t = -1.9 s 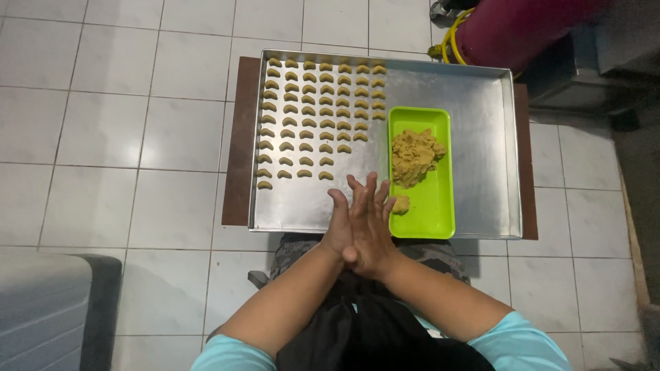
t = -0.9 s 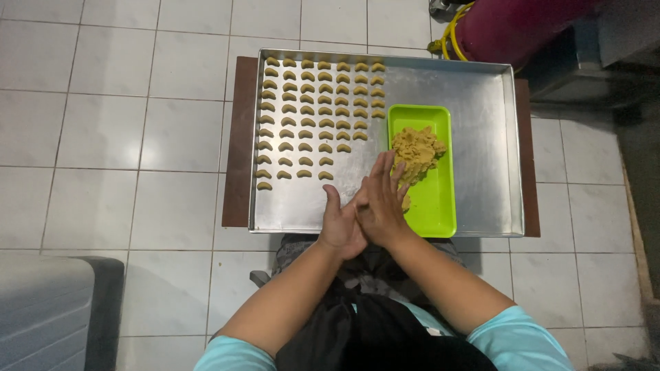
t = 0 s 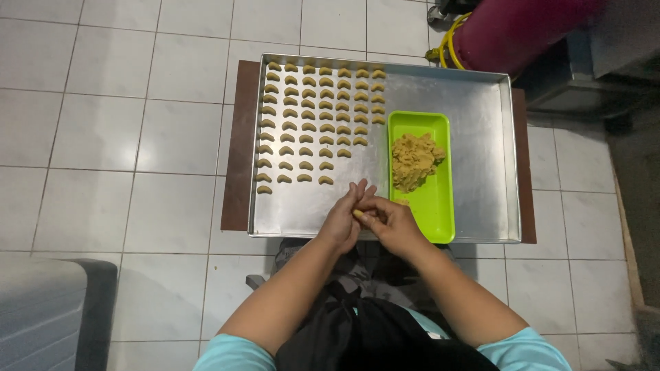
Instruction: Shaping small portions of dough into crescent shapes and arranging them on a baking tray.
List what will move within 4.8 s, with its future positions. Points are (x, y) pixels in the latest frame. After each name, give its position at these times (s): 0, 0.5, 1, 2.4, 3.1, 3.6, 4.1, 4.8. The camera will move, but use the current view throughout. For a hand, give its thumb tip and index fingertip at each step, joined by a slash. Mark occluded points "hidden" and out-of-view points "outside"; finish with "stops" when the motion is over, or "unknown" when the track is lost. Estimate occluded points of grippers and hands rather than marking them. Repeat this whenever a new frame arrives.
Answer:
crescent dough piece: (358, 214) (355, 207) (348, 203) (345, 166) stops
crescent dough piece: hidden hidden hidden hidden hidden (422, 207) (367, 223) hidden
left hand: (351, 181)/(364, 179) (341, 185)/(357, 181) (330, 182)/(349, 180) (358, 193)/(361, 191) (390, 197)/(393, 208) (376, 197)/(380, 200) (364, 187)/(390, 191) (328, 188)/(374, 201)
right hand: (360, 214)/(355, 204) (353, 210)/(354, 203) (351, 206)/(351, 198) (406, 210)/(406, 192) (405, 213)/(403, 211) (423, 210)/(419, 207) (364, 230)/(366, 218) (361, 204)/(377, 161)

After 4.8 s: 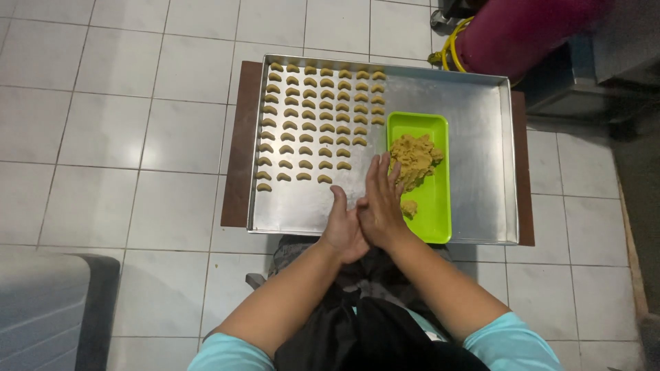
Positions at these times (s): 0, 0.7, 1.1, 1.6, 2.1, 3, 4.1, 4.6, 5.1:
green plastic tray with dough: (419, 177) (419, 177) (419, 177) (419, 177) (419, 177) (413, 173) (433, 163) stops
crescent dough piece: hidden hidden hidden (393, 250) (377, 234) (358, 214) hidden hidden hidden
left hand: (326, 183)/(370, 196) (325, 194)/(386, 201) (330, 190)/(396, 202) (334, 193)/(405, 191) (348, 202)/(414, 209) (350, 181)/(372, 190) (329, 172)/(381, 170) (328, 193)/(390, 190) (330, 184)/(383, 158)
right hand: (357, 199)/(375, 158) (339, 282)/(354, 209) (347, 284)/(363, 209) (379, 245)/(395, 187) (375, 227)/(400, 172) (440, 179)/(442, 182) (341, 242)/(353, 184) (366, 218)/(389, 163) (358, 233)/(390, 165)

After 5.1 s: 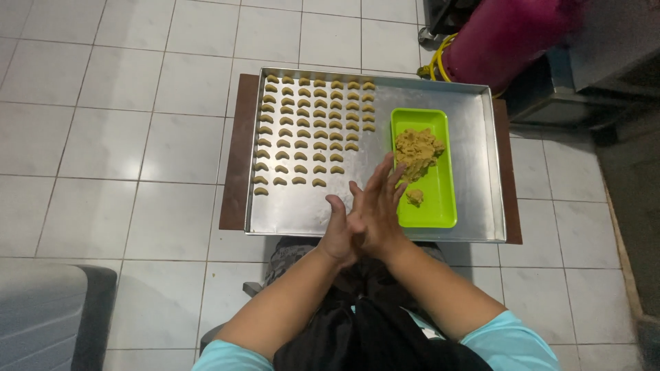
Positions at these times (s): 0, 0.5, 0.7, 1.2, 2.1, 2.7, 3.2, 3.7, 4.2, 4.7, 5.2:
crescent dough piece: hidden hidden hidden hidden (355, 194) (353, 156) stops
crescent dough piece: hidden hidden hidden hidden hidden hidden hidden hidden hidden (427, 202) (358, 205)
left hand: (322, 181)/(373, 159) (330, 195)/(364, 160) (319, 191)/(380, 191) (318, 176)/(373, 180) (341, 176)/(357, 173) (337, 177)/(343, 179) (339, 175)/(343, 176) (356, 179)/(360, 178) (356, 181)/(361, 183) (349, 175)/(356, 177) (355, 169)/(377, 172)
right hand: (351, 228)/(380, 164) (338, 257)/(355, 183) (356, 185)/(389, 149) (348, 200)/(379, 143) (353, 198)/(353, 195) (354, 160)/(357, 155) (355, 165)/(359, 157) (418, 200)/(418, 186) (420, 205)/(417, 195) (428, 207)/(426, 201) (361, 204)/(359, 193)

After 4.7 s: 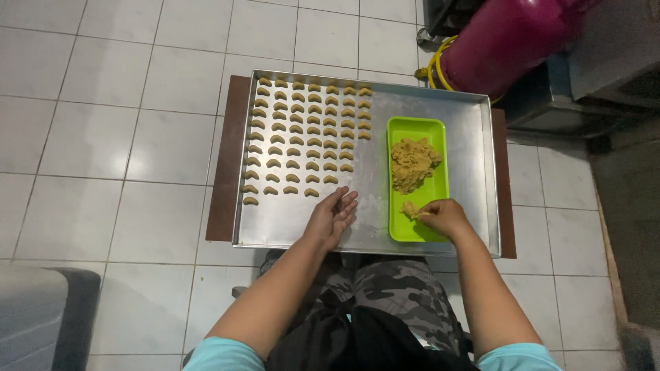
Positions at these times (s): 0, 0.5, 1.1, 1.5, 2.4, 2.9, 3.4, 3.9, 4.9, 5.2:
crescent dough piece: (421, 214) (350, 221) (352, 221) hidden hidden hidden hidden hidden hidden hidden
left hand: (341, 188)/(348, 188) (348, 183)/(371, 185) (322, 180)/(372, 187) (329, 174)/(370, 185) (315, 171)/(360, 197) (319, 179)/(361, 160) (316, 186)/(380, 192) (314, 182)/(363, 192) (311, 186)/(368, 181) (304, 190)/(358, 180)
right hand: (421, 219)/(420, 213) (353, 219)/(352, 207) (348, 196)/(344, 171) (350, 196)/(363, 158) (340, 201)/(370, 154) (332, 233)/(356, 174) (314, 254)/(334, 186) (314, 259)/(329, 193) (348, 209)/(369, 162) (325, 260)/(345, 193)

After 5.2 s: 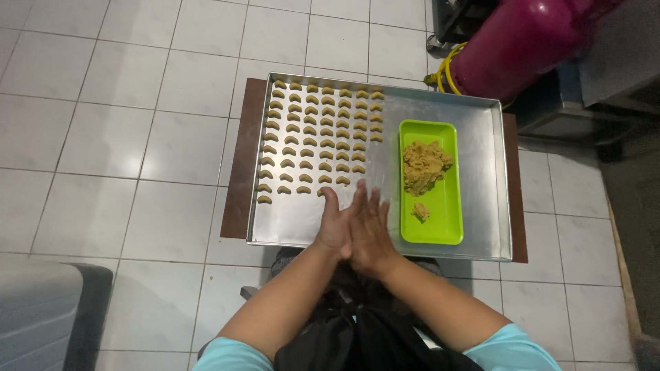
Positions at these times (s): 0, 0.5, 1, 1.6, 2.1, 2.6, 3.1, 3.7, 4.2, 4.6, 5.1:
left hand: (319, 188)/(371, 179) (312, 179)/(379, 173) (317, 189)/(377, 187) (327, 187)/(384, 193) (326, 176)/(382, 182) (321, 222)/(360, 174) (319, 189)/(383, 177) (321, 194)/(365, 182) (319, 187)/(372, 186) (316, 187)/(366, 181) (357, 185)/(372, 189)
right hand: (339, 256)/(358, 191) (351, 221)/(370, 180) (359, 214)/(383, 172) (350, 215)/(375, 166) (338, 228)/(357, 172) (334, 260)/(351, 187) (342, 263)/(359, 189) (362, 195)/(389, 161) (349, 212)/(384, 160) (353, 227)/(361, 205) (365, 219)/(364, 212)

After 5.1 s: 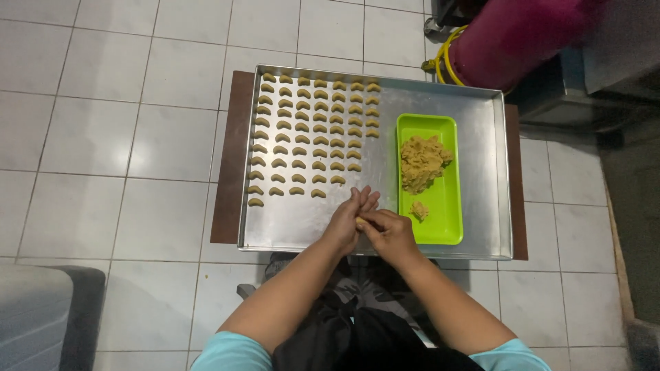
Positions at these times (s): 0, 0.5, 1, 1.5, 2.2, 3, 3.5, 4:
crescent dough piece: (360, 222) (374, 177) (369, 148) stops
small dough portion: hidden hidden hidden hidden hidden hidden (426, 211) (358, 232)
left hand: (352, 186)/(368, 188) (346, 183)/(356, 185) (352, 185)/(361, 187) (353, 188)/(362, 188) (369, 198)/(373, 200) (366, 196)/(372, 200) (360, 190)/(372, 194) (348, 194)/(380, 198)
right hand: (360, 222)/(359, 215) (373, 180)/(377, 172) (371, 151)/(373, 145) (372, 152)/(376, 145) (411, 219)/(414, 202) (424, 220)/(426, 203) (428, 212)/(423, 206) (361, 231)/(365, 217)

